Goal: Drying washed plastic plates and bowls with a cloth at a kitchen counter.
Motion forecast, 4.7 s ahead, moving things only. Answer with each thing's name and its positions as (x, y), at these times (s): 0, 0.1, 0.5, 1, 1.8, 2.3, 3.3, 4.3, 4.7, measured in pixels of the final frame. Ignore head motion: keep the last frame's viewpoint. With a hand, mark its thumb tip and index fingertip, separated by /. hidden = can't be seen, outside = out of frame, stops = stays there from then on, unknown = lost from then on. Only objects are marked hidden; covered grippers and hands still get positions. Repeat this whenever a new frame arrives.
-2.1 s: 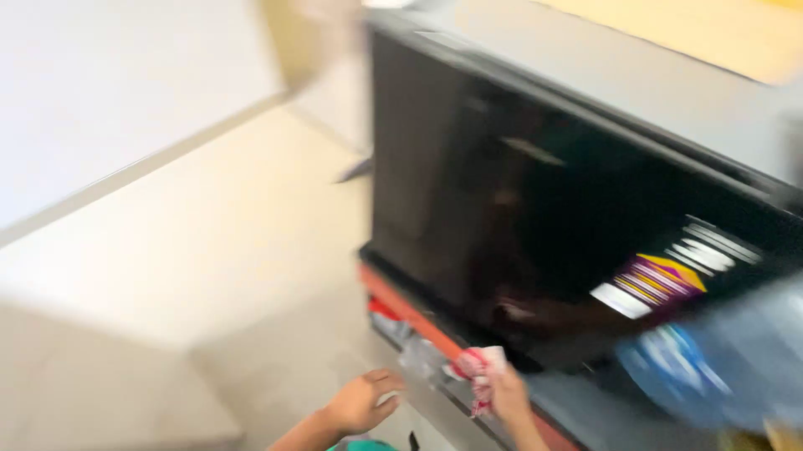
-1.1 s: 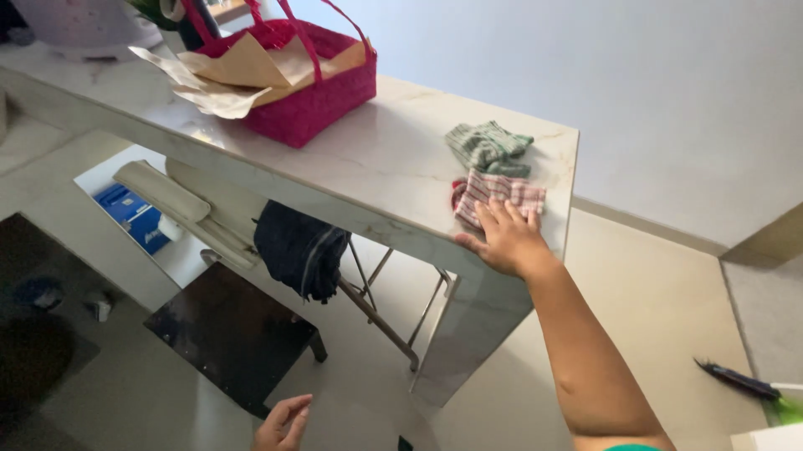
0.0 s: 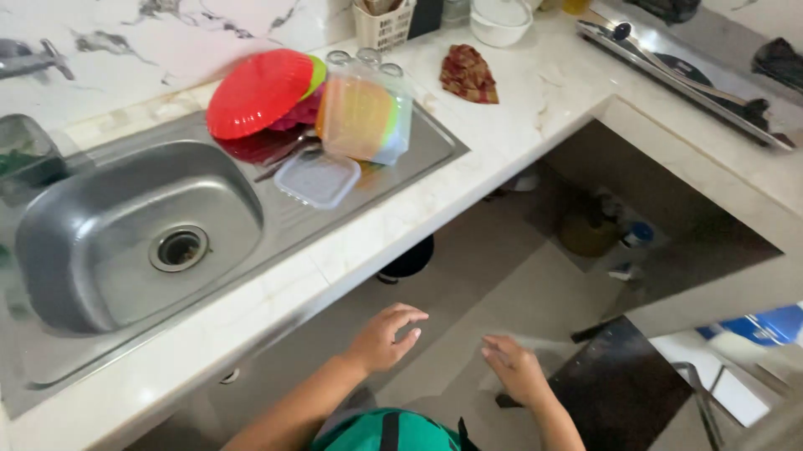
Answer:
red and tan checked towel: (468, 74) (468, 74) (468, 74) (458, 66) (517, 58) (474, 86) (481, 91) outside (461, 49)
red oval scalloped plastic plate: (258, 93) (258, 93) (258, 93) (258, 93) (258, 93) (258, 93) (223, 29) (424, 42) (427, 23)
left hand: (418, 333)/(423, 315) (393, 315)/(397, 300) (311, 266)/(311, 252) (300, 252)/(293, 239) (281, 204)/(272, 196) (226, 160)/(230, 163) (193, 93)/(188, 88) (365, 94)/(368, 89) (371, 75)/(367, 59)
right hand: (485, 350)/(486, 336) (461, 316)/(460, 301) (439, 203)/(442, 194) (464, 108)/(470, 103) outside (511, 68)/(507, 59) (522, 75)/(531, 57) (407, 46)/outside (411, 104)/(413, 66)

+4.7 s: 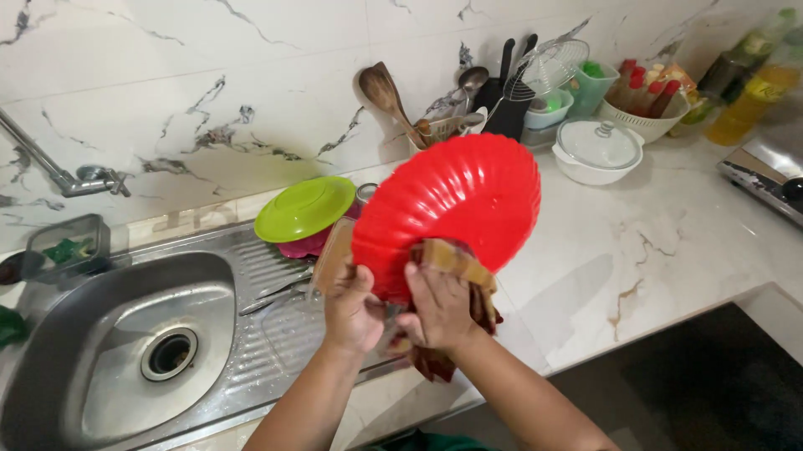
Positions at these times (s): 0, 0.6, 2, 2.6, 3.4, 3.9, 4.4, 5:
red and tan checked towel: (462, 286) (474, 328) (529, 332) (503, 334) (531, 284) (528, 273) (521, 256) (526, 300)
red oval scalloped plastic plate: (447, 213) (447, 278) (390, 242) (391, 232) (492, 210) (502, 201) (511, 233) (534, 171)
left hand: (359, 268)/(362, 244) (398, 301)/(402, 301) (297, 308)/(296, 302) (306, 304)/(305, 290) (464, 264)/(467, 257) (464, 291)/(460, 273) (488, 270)/(481, 261) (463, 286)/(472, 273)
right hand: (409, 305)/(423, 256) (519, 212)/(495, 211) (611, 254)/(609, 236) (570, 308)/(568, 298) (506, 228)/(505, 176) (511, 180)/(493, 134) (490, 145)/(481, 168) (491, 237)/(480, 201)

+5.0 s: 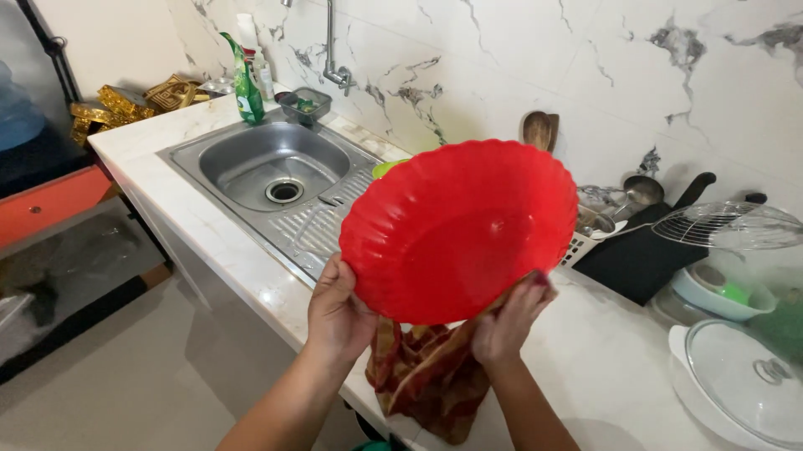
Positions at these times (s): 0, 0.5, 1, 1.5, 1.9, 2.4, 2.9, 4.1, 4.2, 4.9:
red and tan checked towel: (430, 373) (446, 366) (458, 365) (446, 396) (461, 399) (448, 351) (432, 390) (436, 376) (435, 370) (477, 355)
red oval scalloped plastic plate: (458, 233) (452, 248) (475, 234) (435, 280) (402, 254) (446, 248) (452, 261) (409, 190) (378, 186) (428, 204)
left hand: (345, 262)/(360, 262) (345, 273)/(364, 269) (333, 239)/(344, 221) (385, 327)/(390, 286) (372, 322)/(369, 287) (400, 358)/(398, 310) (397, 360)/(398, 297) (385, 315)/(387, 282) (369, 309)/(366, 280) (398, 322)/(398, 279)
right hand: (459, 301)/(482, 271) (549, 262)/(567, 235) (583, 313)/(577, 288) (468, 382)/(466, 365) (530, 389)/(526, 362) (421, 341)/(415, 326) (413, 336)/(432, 283) (483, 327)/(480, 303) (496, 335)/(500, 313) (535, 344)/(528, 311)

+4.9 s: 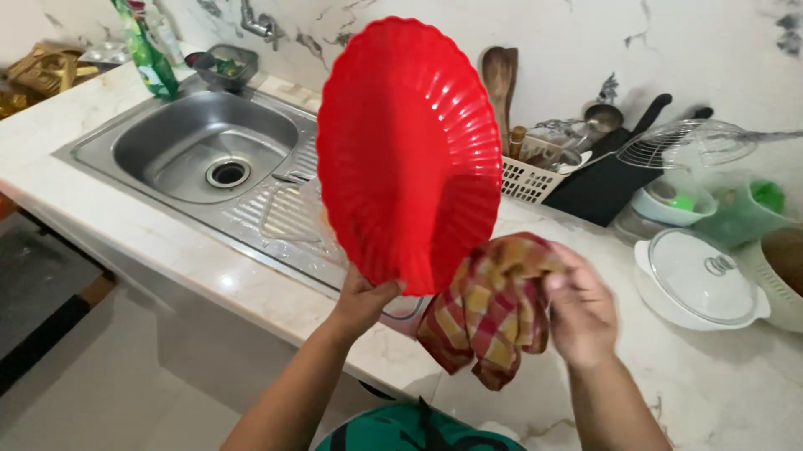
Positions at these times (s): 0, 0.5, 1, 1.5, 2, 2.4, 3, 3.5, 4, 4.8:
red and tan checked towel: (492, 304) (440, 273) (483, 267) (484, 288) (445, 291) (439, 309) (489, 262) (448, 291) (421, 297) (415, 323)
red oval scalloped plastic plate: (409, 157) (455, 164) (454, 171) (454, 204) (503, 231) (478, 234) (445, 254) (450, 217) (466, 201) (441, 182)
left hand: (399, 285)/(389, 242) (398, 283)/(404, 263) (392, 268)/(401, 241) (388, 287)/(397, 274) (403, 316)/(427, 269) (399, 313)/(419, 278) (387, 327)/(406, 275) (379, 309)/(390, 281) (389, 308)/(407, 287) (385, 295)/(387, 270)
right hand: (548, 283)/(534, 252) (438, 306)/(439, 258) (471, 272)/(463, 254) (476, 293)/(464, 250) (445, 246)/(487, 205) (441, 262)/(467, 222) (519, 182)/(581, 153) (452, 236)/(505, 192) (401, 282)/(431, 217) (435, 311)/(427, 282)

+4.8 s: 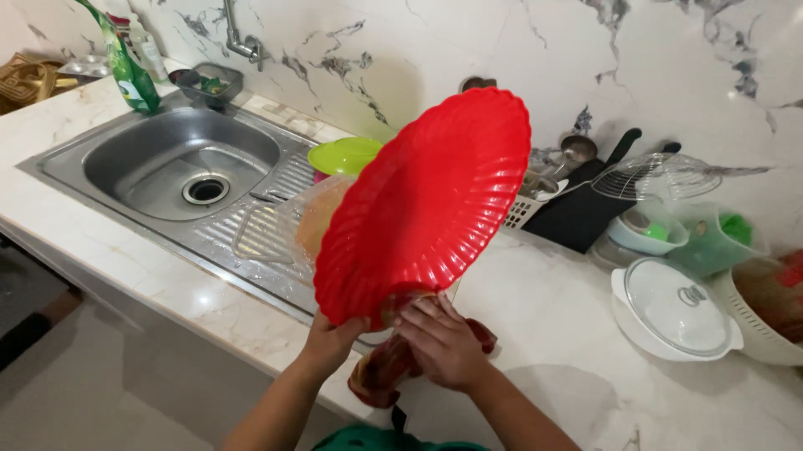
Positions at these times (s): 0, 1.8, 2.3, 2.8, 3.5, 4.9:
red and tan checked towel: (397, 353) (413, 364) (432, 274) (406, 292) (424, 301) (454, 364)
red oval scalloped plastic plate: (423, 209) (482, 241) (462, 249) (438, 258) (471, 231) (428, 282)
left hand: (366, 324)/(368, 298) (411, 346)/(420, 306) unknown
right hand: (417, 340)/(409, 311) (399, 343)/(399, 292) (416, 265)/(449, 231) (417, 305)/(433, 280) (416, 283)/(417, 272) (415, 260)/(447, 210)

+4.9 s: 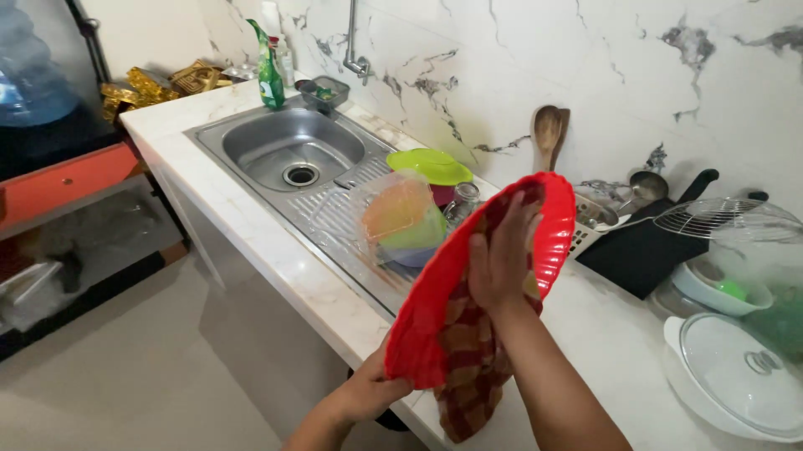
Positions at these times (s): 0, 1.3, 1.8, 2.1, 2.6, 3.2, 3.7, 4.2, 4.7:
red and tan checked towel: (479, 345) outside (515, 435) (526, 412) outside (558, 428) (557, 410) (567, 392) outside
red oval scalloped plastic plate: (474, 278) (565, 295) (507, 280) (438, 333) (503, 369) (500, 355) (491, 358) (500, 377) (529, 375)
left hand: (410, 382)/(419, 326) (523, 437)/(519, 354) (478, 382)/(456, 342) (436, 405)/(424, 375) outside/(498, 431) (468, 449)/(471, 431) (462, 447)/(463, 416) outside/(484, 423) outside/(503, 436)
right hand: (464, 246)/(502, 208) (517, 403)/(496, 357) (560, 364)/(549, 330) (598, 364)/(548, 345) (547, 355)/(550, 308) (511, 426)/(508, 381) (515, 385)/(521, 336) (542, 391)/(567, 337) (580, 371)/(595, 314)

